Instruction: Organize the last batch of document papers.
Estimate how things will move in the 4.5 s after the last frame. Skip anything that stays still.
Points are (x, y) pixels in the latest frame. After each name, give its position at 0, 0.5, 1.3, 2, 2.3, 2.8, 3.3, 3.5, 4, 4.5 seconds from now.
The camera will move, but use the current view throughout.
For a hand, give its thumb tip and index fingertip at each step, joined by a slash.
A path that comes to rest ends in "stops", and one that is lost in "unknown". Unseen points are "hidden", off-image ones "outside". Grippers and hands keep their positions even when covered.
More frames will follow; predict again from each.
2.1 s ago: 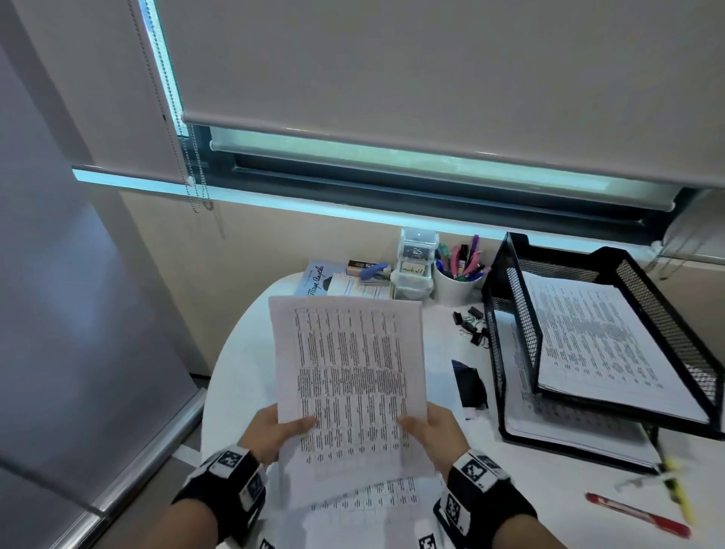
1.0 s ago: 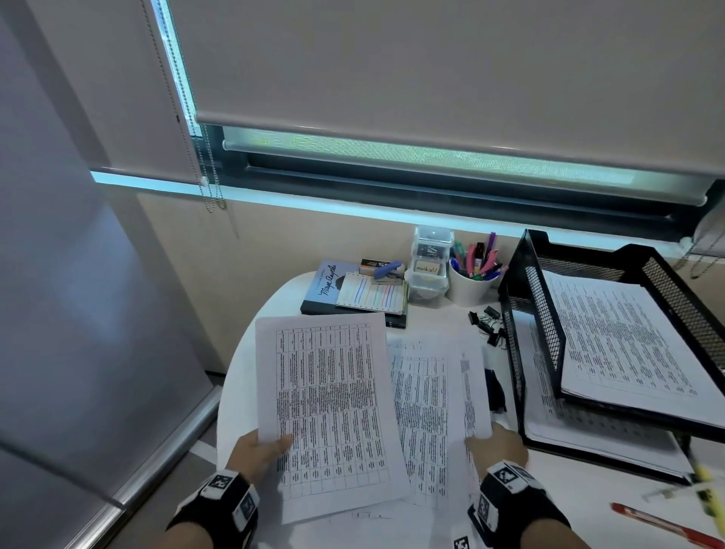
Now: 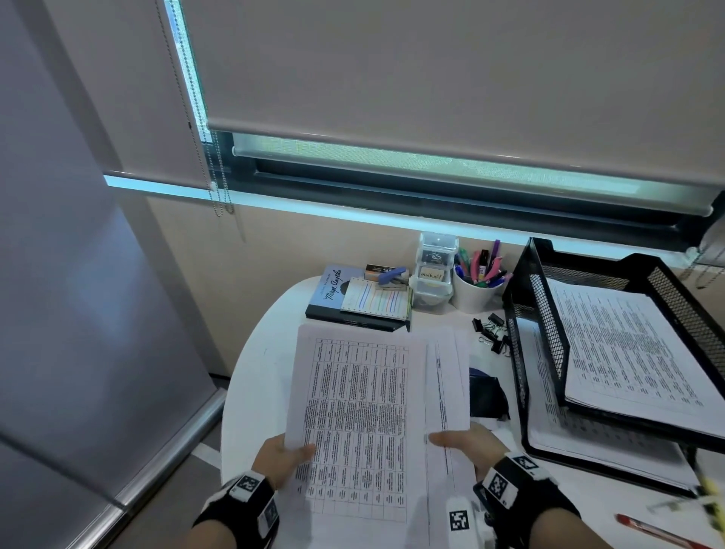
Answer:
stack of printed papers: (357, 428) (388, 428) (399, 422) (402, 397) (405, 386) (406, 398) (398, 377) (401, 372) (396, 372) (378, 391)
loose printed sheets: (444, 419) (465, 416) (490, 403) hidden hidden hidden hidden hidden hidden hidden
left hand: (314, 444)/(309, 443) (336, 448)/(313, 411) (345, 416)/(346, 398) (355, 392)/(357, 365) (357, 380)/(363, 360) (359, 377)/(351, 350) (356, 369)/(344, 350) (357, 354)/(349, 339) (354, 369)/(349, 353) (345, 399)/(344, 395)
right hand: (428, 440)/(430, 431) (444, 453)/(440, 435) (454, 455)/(451, 439) (447, 433)/(450, 405) (452, 421)/(447, 388) (450, 418)/(452, 382) (434, 390)/(445, 364) (438, 371)/(447, 352) (444, 377)/(443, 361) (424, 407)/(422, 395)

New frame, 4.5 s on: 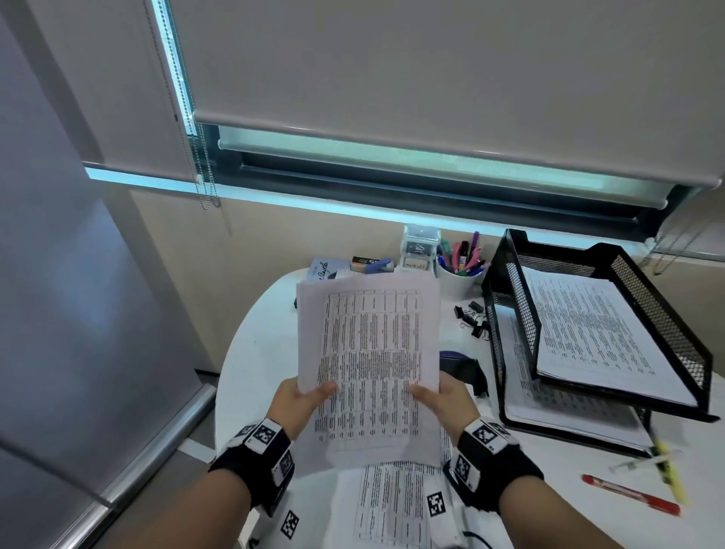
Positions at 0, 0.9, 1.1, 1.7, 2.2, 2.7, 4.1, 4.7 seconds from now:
stack of printed papers: (368, 371) (324, 409) (328, 409) (306, 405) (298, 401) (314, 410) (381, 353) (373, 360)
printed paper sheet: (391, 507) (425, 462) (432, 427) (433, 438) (421, 449) (436, 401) hidden hidden
left hand: (337, 379)/(336, 376) (290, 416)/(276, 408) (293, 416)/(279, 408) (277, 412)/(263, 403) (271, 408)/(253, 397) (281, 414)/(267, 404) (338, 359)/(332, 347) (337, 351)/(329, 337)
right hand: (410, 385)/(409, 374) (463, 435)/(466, 430) (470, 381)/(468, 374) (484, 401)/(490, 394) (430, 449)/(484, 427) (474, 368)/(471, 367) (423, 351)/(427, 327) (405, 358)/(413, 343)

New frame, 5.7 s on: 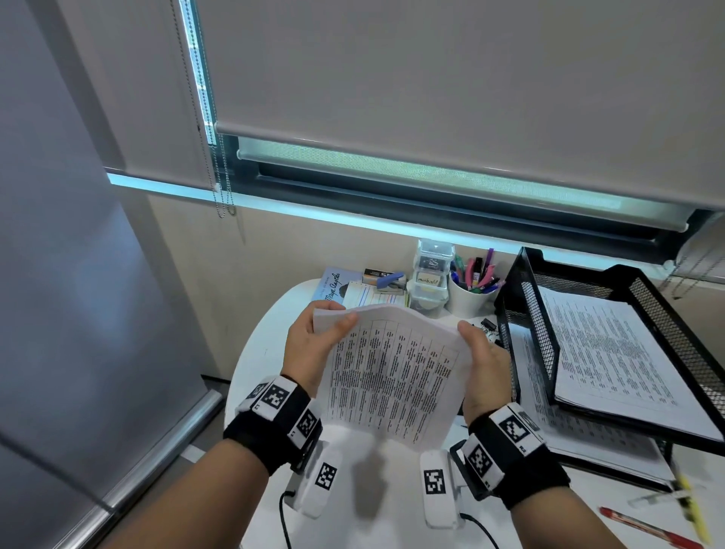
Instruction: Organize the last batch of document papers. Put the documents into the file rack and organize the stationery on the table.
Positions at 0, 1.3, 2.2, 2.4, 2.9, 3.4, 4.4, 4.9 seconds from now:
stack of printed papers: (391, 376) (436, 361) (638, 327) (630, 330) (617, 350) stops
red pen: (652, 530) (652, 530) (652, 530) (652, 530) (652, 530) (652, 530) (667, 534) (633, 466)
white pen: (662, 498) (662, 498) (662, 498) (662, 498) (662, 498) (662, 498) (662, 498) (679, 498)
left hand: (359, 317)/(343, 313) (378, 434)/(383, 404) (583, 368)/(572, 347) (579, 369)/(565, 347) (580, 380)/(555, 352) (611, 388)/(599, 379) (637, 521)/(635, 516) (615, 481)/(615, 477)
right hand: (456, 322)/(447, 340) (471, 395)/(480, 390) outside/(708, 355) (721, 389)/(694, 356) (676, 400)/(670, 387) (702, 396)/(682, 384) (717, 516)/(702, 483) (708, 514)/(712, 508)

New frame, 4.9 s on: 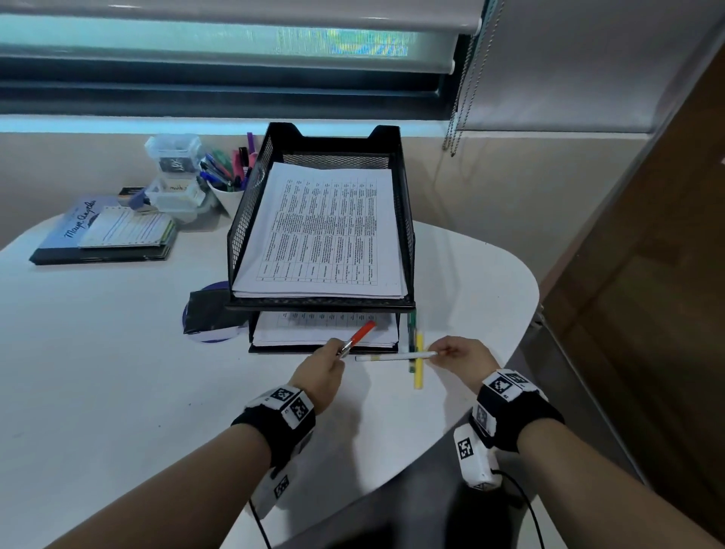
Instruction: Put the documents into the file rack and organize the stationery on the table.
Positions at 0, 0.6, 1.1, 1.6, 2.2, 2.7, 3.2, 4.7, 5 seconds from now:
red pen: (356, 338) (374, 342) (406, 376) (400, 406) (363, 331) (154, 194) (41, 171) (160, 124) (184, 116)
white pen: (397, 357) (399, 382) (398, 427) (388, 422) hidden hidden (50, 232) (174, 147) (195, 145)
yellow highlighter and green pen: (416, 350) (417, 348) (435, 346) (441, 348) (456, 328) (325, 178) (213, 194) (236, 183) (247, 180)
left hand: (339, 357)/(346, 352) (366, 357)/(367, 345) (391, 409)/(389, 373) (381, 426)/(382, 401) (349, 345)/(350, 345) (158, 234)/(165, 221) (59, 193)/(66, 184) (180, 131)/(149, 76) (198, 119)/(186, 86)
right hand: (433, 361)/(429, 356) (422, 339)/(432, 344) (429, 346)/(437, 334) (438, 344)/(448, 345) (448, 326)/(442, 309) (293, 147)/(294, 153) (195, 198)/(186, 180) (228, 153)/(224, 153) (243, 154)/(248, 143)

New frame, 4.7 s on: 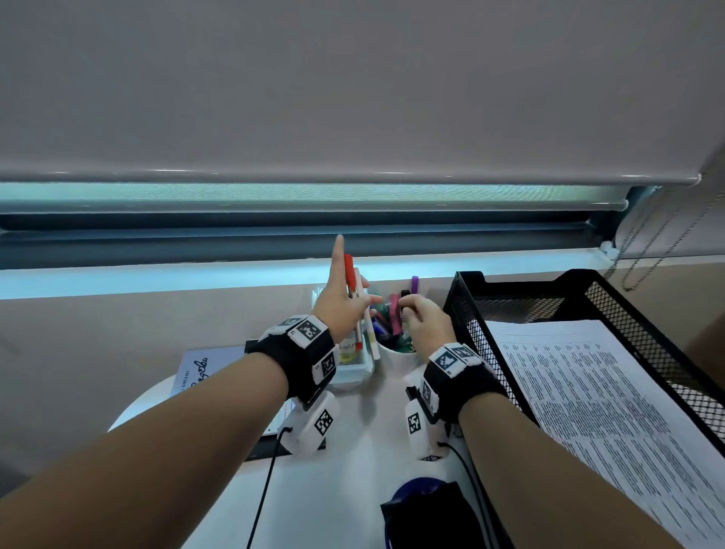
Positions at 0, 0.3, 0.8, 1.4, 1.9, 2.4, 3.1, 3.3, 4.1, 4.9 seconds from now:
red pen: (352, 289) (372, 275) (396, 288) hidden hidden (406, 307) stops
white pen: (367, 315) (384, 308) hidden hidden hidden hidden (396, 330) stops
yellow highlighter and green pen: (406, 337) (420, 334) stops
black binder clip: hidden hidden hidden hidden hidden (416, 397) (416, 401) (414, 398) (358, 362) hidden
black binder clip: hidden hidden hidden hidden hidden (430, 411) (430, 411) (427, 409) (397, 395) hidden
left hand: (377, 295)/(342, 234) (389, 277)/(377, 242) (403, 290)/(406, 271) (405, 291)/(411, 288) (416, 308)/(413, 274) (394, 328)/(402, 295) (401, 405)/(417, 380) (402, 408)/(412, 389) (363, 364)/(360, 349) (344, 371)/(327, 336)
right hand: (411, 309)/(398, 306) (448, 318)/(446, 301) (419, 369)/(427, 344) (422, 355)/(428, 338) (423, 363)/(427, 345) (446, 394)/(449, 373) (441, 436)/(441, 422) (439, 428)/(440, 409) (389, 399)/(405, 410) (357, 350)/(358, 326)

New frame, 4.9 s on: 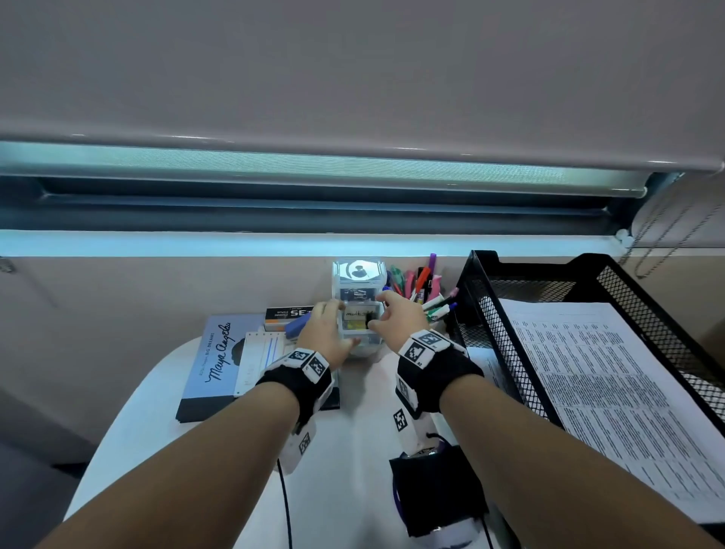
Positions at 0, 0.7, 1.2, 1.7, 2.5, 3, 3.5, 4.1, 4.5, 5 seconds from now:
black binder clip: hidden (434, 375) (430, 376) (407, 378) (348, 321) hidden hidden hidden hidden hidden
black binder clip: hidden (460, 381) (456, 380) (445, 377) (394, 312) hidden hidden hidden hidden hidden
left hand: (360, 337)/(345, 305) (399, 388)/(409, 375) (420, 387)/(429, 367) (404, 379)/(404, 370) (361, 330)/(346, 304) (356, 338)/(351, 311) (411, 389)/(419, 375) (440, 374)/(448, 354) (429, 369)/(437, 352) (415, 375)/(414, 367)
right hand: (373, 318)/(375, 297) (441, 413)/(456, 393) (443, 412)/(456, 388) (445, 400)/(451, 376) (386, 314)/(391, 314) (389, 319)/(394, 308) (446, 425)/(448, 399) (481, 408)/(485, 372) stops

